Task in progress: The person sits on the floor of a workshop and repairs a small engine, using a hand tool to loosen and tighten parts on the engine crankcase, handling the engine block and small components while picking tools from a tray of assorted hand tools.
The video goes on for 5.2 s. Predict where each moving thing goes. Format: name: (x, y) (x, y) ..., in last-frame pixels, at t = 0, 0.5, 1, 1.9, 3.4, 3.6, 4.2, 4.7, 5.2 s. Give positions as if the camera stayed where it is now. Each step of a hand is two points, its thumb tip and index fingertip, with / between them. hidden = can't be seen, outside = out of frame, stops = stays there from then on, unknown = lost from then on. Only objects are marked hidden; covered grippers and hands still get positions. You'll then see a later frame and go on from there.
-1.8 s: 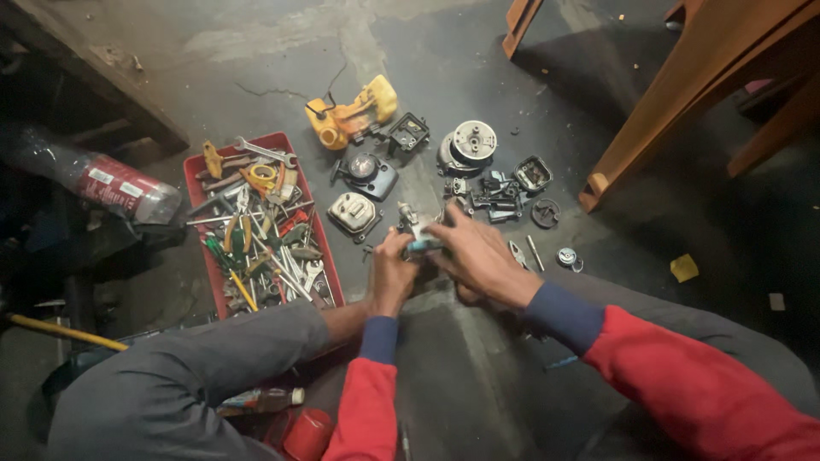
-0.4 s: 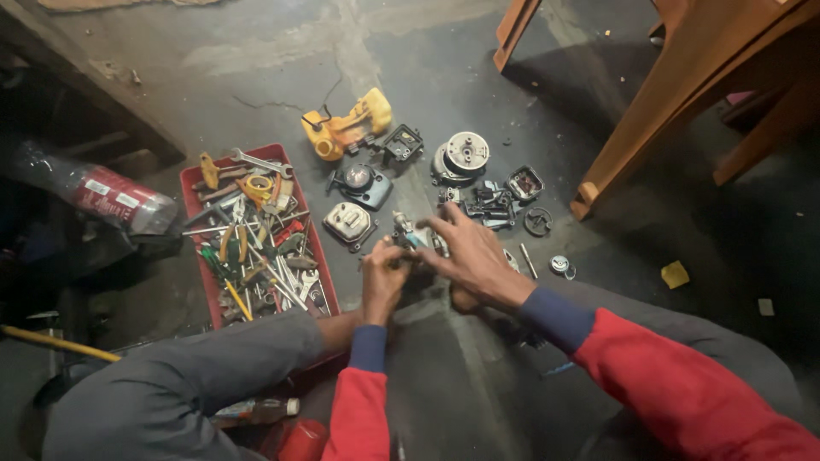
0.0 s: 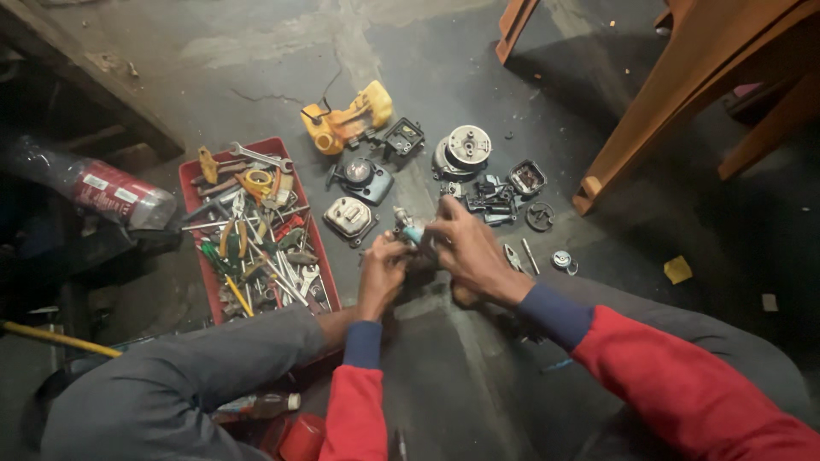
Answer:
T-handle wrench with teal grip: (413, 237) (419, 253) (413, 253) (664, 230) hidden (529, 424) (533, 419) stops
metal crankcase cover: (409, 225) (409, 225) (409, 225) (409, 225) (409, 225) (436, 235) stops
left hand: (407, 258)/(413, 245) (416, 261)/(423, 255) (407, 270)/(401, 258) (438, 325)/(425, 341) (453, 338)/(452, 324) (409, 271)/(415, 228) (402, 278)/(416, 230) (399, 271)/(409, 232) (399, 268)/(414, 231)
right hand: (440, 249)/(423, 230) (435, 263)/(426, 244) (433, 264)/(425, 243) (677, 225)/(686, 208) (440, 228)/(431, 230) (440, 224)/(431, 228) (447, 216)/(435, 224) (450, 223)/(441, 217) (453, 227)/(452, 209)

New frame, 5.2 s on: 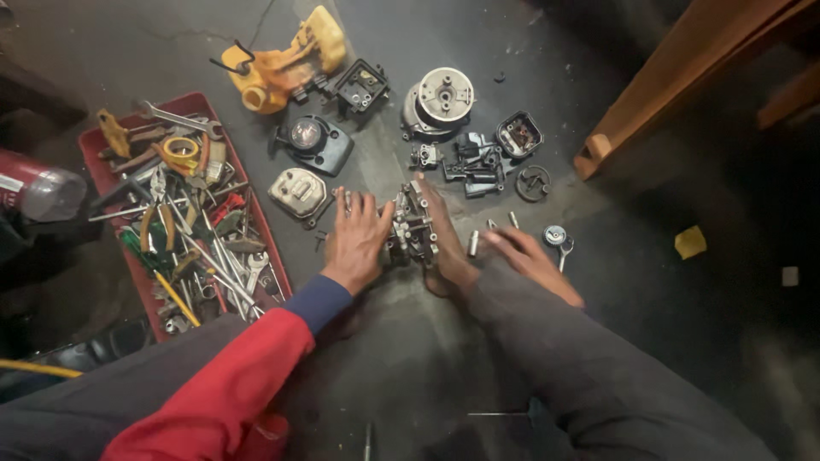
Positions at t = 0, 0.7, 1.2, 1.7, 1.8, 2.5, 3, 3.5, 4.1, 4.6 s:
metal crankcase cover: (401, 224) (395, 160) (630, 251) hidden hidden hidden hidden hidden hidden hidden
left hand: (369, 246)/(385, 204) (368, 188)/(384, 134) (351, 222)/(372, 156) (351, 240)/(360, 208) (351, 236)/(363, 211) (368, 236)/(374, 214) (358, 240)/(377, 206) (379, 271)/(354, 214) (379, 268)/(366, 260) (378, 271)/(372, 262)
right hand: (428, 201)/(429, 177) (444, 174)/(443, 164) (422, 192)/(413, 174) (430, 189)/(416, 183) (416, 208)/(414, 170) (425, 174)/(408, 192) (422, 192)/(413, 195) (442, 267)/(441, 197) (439, 265)/(441, 225) (443, 260)/(445, 234)

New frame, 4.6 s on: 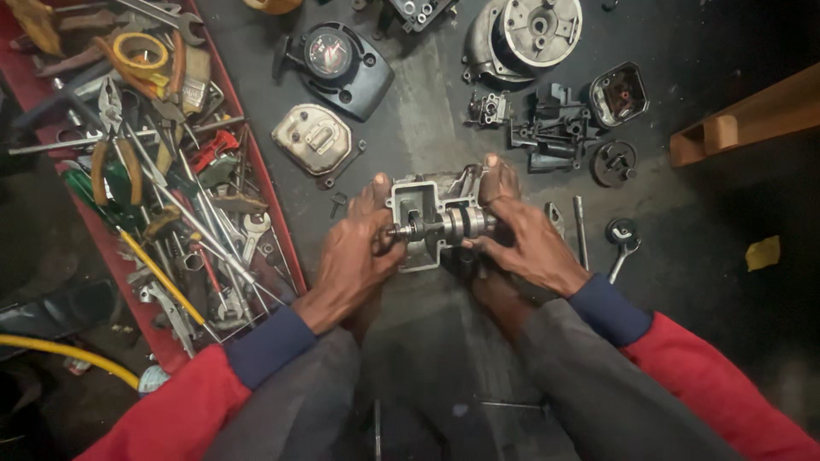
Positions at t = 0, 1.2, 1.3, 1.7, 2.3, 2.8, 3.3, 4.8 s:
steel crankshaft with piston: (451, 225) (454, 229) (454, 230) (454, 229) (461, 228) (460, 229) (475, 233) (512, 217)
left hand: (401, 245)/(393, 232) (402, 249)/(393, 232) (403, 244)/(389, 231) (407, 241)/(392, 229) (412, 246)/(394, 234) (413, 236)/(394, 227) (420, 245)/(401, 234) (440, 232)/(410, 219)
right hand: (479, 242)/(485, 209) (495, 247)/(495, 210) (492, 253)/(498, 220) (497, 254)/(497, 213) (506, 255)/(502, 215) (511, 262)/(509, 226) (526, 243)/(517, 216) (541, 251)/(565, 182)

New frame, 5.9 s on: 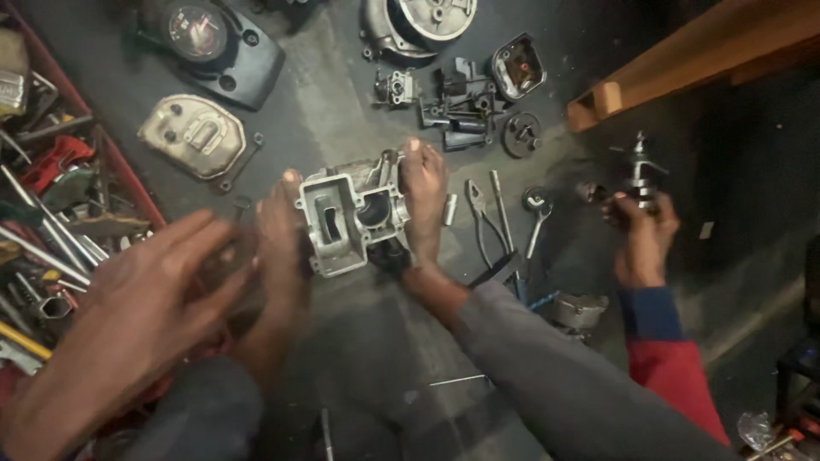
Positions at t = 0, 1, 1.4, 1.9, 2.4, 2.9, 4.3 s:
aluminium engine block: (355, 218) (355, 218) (355, 218) (366, 213) (358, 222) (357, 165) (342, 170)
steel crankshaft with piston: (637, 186) (591, 217) stops
left hand: (241, 282)/(233, 250) (252, 286)/(240, 263) (329, 246)/(297, 177) (331, 233)/(301, 174) (331, 250)/(297, 192) (325, 222)/(315, 178) (341, 208)/(288, 176)
right hand: (420, 146)/(408, 166) (424, 144)/(409, 155) (432, 140)/(418, 157) (529, 157)/(547, 130) (384, 182)/(403, 169) (399, 176)/(403, 149) (378, 192)/(388, 142)

